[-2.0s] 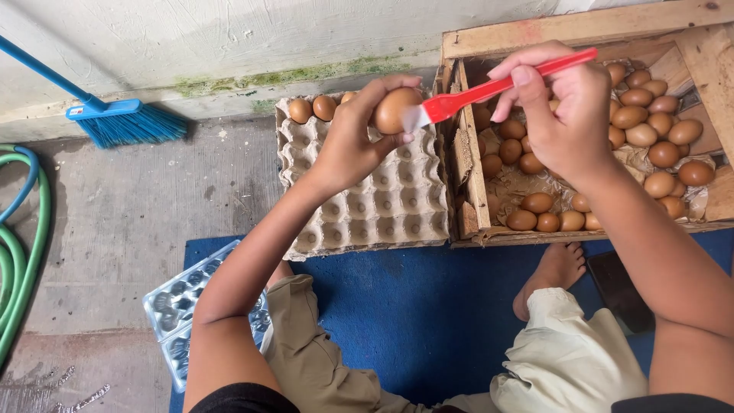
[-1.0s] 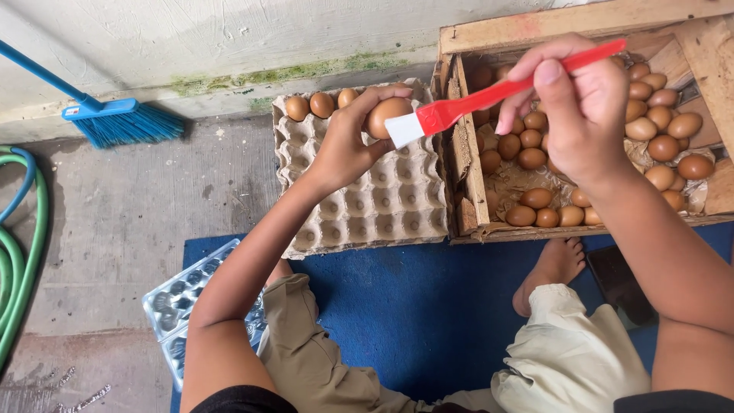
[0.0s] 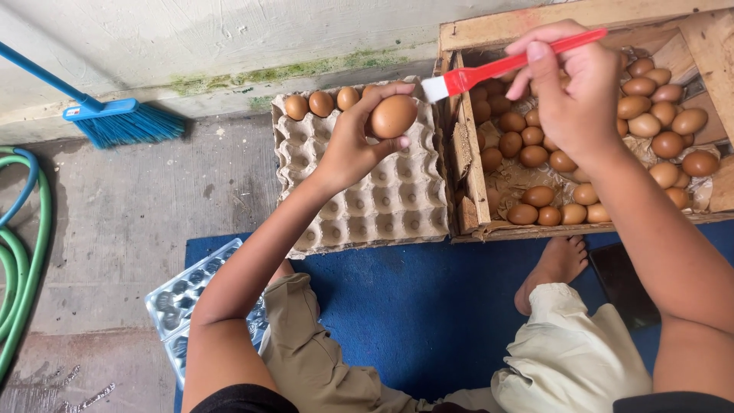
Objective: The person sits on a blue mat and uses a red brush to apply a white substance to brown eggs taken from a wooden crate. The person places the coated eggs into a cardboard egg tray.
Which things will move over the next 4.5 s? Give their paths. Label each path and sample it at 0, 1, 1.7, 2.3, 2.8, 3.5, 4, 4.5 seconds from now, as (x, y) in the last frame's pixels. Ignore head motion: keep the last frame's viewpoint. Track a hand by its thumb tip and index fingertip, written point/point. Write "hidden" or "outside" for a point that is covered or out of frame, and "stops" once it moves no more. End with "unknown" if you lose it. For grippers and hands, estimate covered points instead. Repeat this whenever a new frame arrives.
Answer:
red brush with white bristles: (512, 63) (490, 91) (490, 79) (499, 88) (520, 106) (518, 113) (502, 108) (511, 91)
brown egg: (392, 117) (398, 119) (393, 118) (397, 132) stops
left hand: (415, 140)/(410, 89) (417, 142)/(405, 96) (391, 117)/(411, 100) (378, 113)/(415, 106) (390, 145)/(416, 106) (396, 154)/(419, 106) (391, 147)/(415, 103) (425, 153)/(409, 107)
right hand: (531, 40)/(512, 49) (505, 75)/(484, 79) (518, 54)/(493, 75) (517, 71)/(495, 84) (558, 97)/(520, 106) (558, 94)/(520, 109) (543, 85)/(508, 104) (554, 62)/(518, 81)

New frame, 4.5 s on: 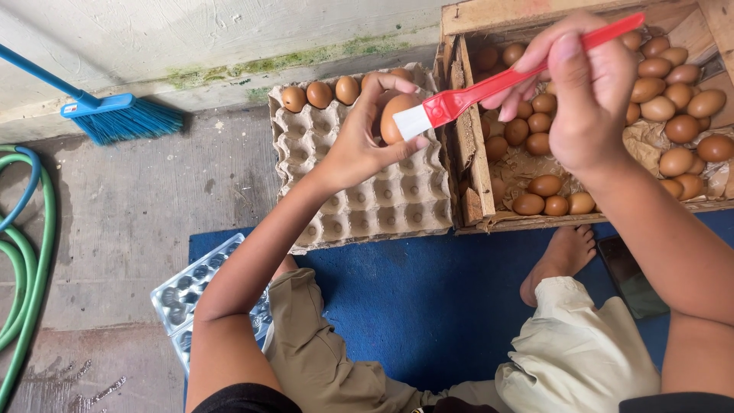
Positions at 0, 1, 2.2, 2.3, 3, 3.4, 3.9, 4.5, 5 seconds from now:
red brush with white bristles: (516, 75) (519, 92) (492, 98) (495, 89) (498, 91) (504, 83) (266, 326) (393, 136) (472, 34)
brown egg: (401, 119) (409, 125) (400, 127) (402, 128) (406, 132) (396, 100) (454, 99) (406, 80) (380, 63)
left hand: (425, 142)/(408, 94) (434, 160)/(433, 103) (418, 155)/(424, 97) (424, 154)/(415, 96) (430, 162)/(430, 96) (413, 132)/(416, 66) (475, 123)/(480, 73) (430, 108)/(426, 55) (394, 66)/(405, 33)
right hand: (563, 41)/(524, 63) (552, 64)/(516, 84) (511, 89)/(489, 87) (515, 78)/(493, 82) (507, 83)/(487, 86) (534, 69)/(509, 79) (257, 323)/(240, 356) (389, 132)/(381, 144) (492, 44)/(474, 45)

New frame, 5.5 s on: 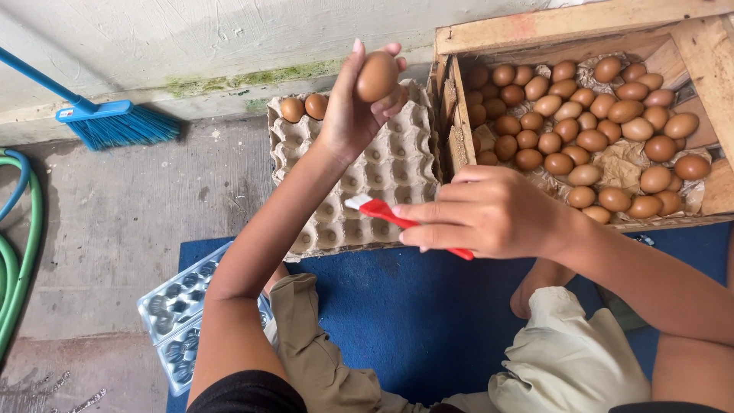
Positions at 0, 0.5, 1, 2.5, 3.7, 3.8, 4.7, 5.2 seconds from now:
red brush with white bristles: (408, 224) (502, 52) (389, 271) (464, 106) (474, 194) (471, 179) (473, 164) (474, 121)
brown egg: (376, 76) (385, 91) (403, 97) (400, 105) (410, 111) (407, 112) (406, 115) (413, 117)
left hand: (361, 45)/(401, 52) (356, 53)/(408, 69) (379, 54)/(425, 82) (388, 72)/(421, 86) (402, 83)/(431, 93) (400, 84)/(428, 95) (400, 89)/(427, 98) (405, 88)/(437, 100)
right hand: (412, 229)/(403, 234) (517, 49)/(498, 65) (393, 284)/(388, 282) (483, 105)/(464, 111) (488, 188)/(471, 199) (486, 174)/(472, 185) (478, 169)/(458, 174) (485, 113)/(467, 118)

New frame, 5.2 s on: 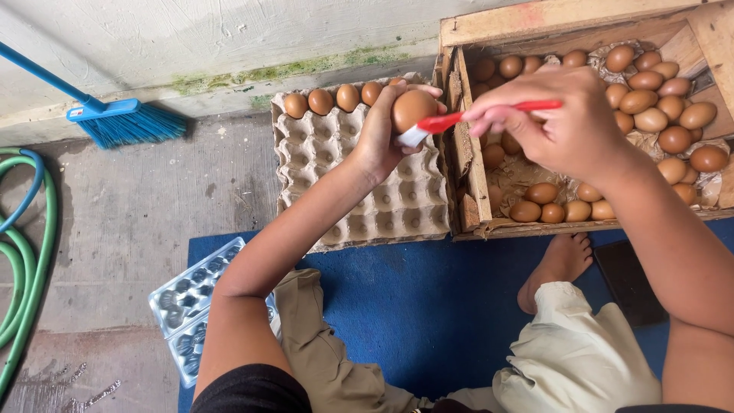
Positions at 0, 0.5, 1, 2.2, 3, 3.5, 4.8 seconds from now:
red brush with white bristles: (476, 115) (490, 103) (492, 173) (526, 131) (515, 78) (495, 102) (541, 62)
brown egg: (414, 111) (413, 112) (415, 117) (408, 109) (411, 84) (409, 91) (410, 58)
left hand: (405, 81)/(439, 93) (404, 87)/(418, 95) (403, 86)/(437, 100) (396, 82)/(428, 90) (385, 68)/(414, 57) (385, 73)/(406, 73) (379, 38)/(411, 16)
right hand: (487, 106)/(468, 112) (503, 99)/(484, 101) (523, 161)/(493, 191) (585, 101)/(539, 137) (540, 67)/(510, 93) (529, 108)/(504, 124) (565, 49)/(541, 77)

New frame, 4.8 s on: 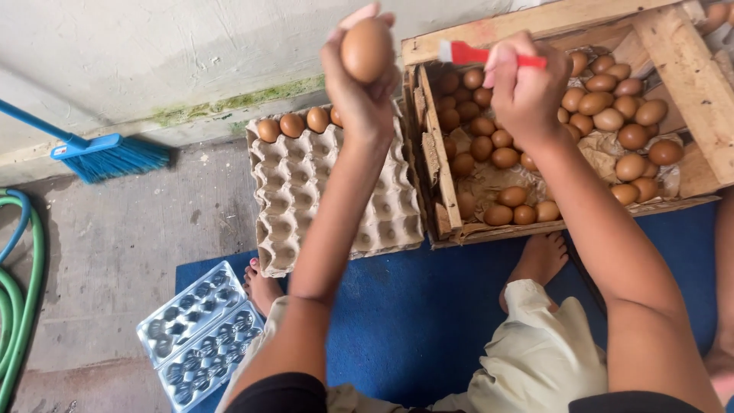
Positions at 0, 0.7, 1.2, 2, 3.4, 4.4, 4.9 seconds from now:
red brush with white bristles: (491, 56) (427, 125) (471, 178) (484, 185) (446, 235) (469, 193) (491, 133)
brown egg: (367, 49) (370, 173) (412, 169) (406, 166) (251, 119) stops
left hand: (339, 32)/(369, 11) (346, 166)/(360, 148) (390, 175)/(402, 149) (386, 171)/(403, 153) (445, 191)/(482, 176) (384, 127)/(396, 96) (404, 141)/(395, 124)
right hand: (510, 44)/(492, 71) (430, 112)/(436, 132) (511, 177)/(488, 194) (520, 188)/(499, 209) (429, 222)/(431, 235) (453, 189)/(469, 198) (485, 142)/(487, 137)

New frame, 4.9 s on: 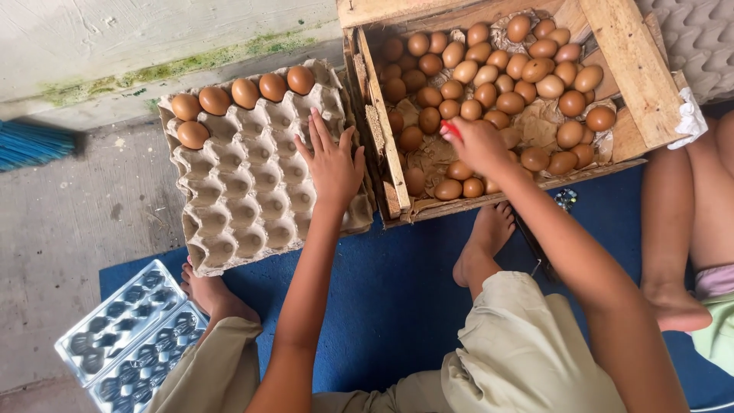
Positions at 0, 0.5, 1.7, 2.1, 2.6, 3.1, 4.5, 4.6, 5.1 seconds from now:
red brush with white bristles: (453, 131) (487, 142) (474, 157) (468, 110) (405, 95) (368, 163) (472, 152) (480, 172) (477, 143)
brown egg: (451, 130) (451, 130) (449, 143) (438, 98) (342, 119) (338, 171) (354, 163) (357, 166) (373, 194)
left hand: (362, 147)/(351, 130) (361, 147)/(350, 132) (360, 146)/(349, 134) (358, 148)/(347, 138) (353, 140)/(327, 87) (351, 177)/(348, 122) (383, 188)/(377, 131) (381, 189)/(380, 128) (392, 218)/(407, 162)
right hand: (448, 141)/(449, 134) (453, 144)/(454, 124) (445, 161)/(447, 142) (428, 125)/(431, 100) (351, 146)/(340, 108) (344, 194)/(329, 154) (472, 148)/(458, 158) (475, 169)/(458, 168) (487, 147)/(464, 151)

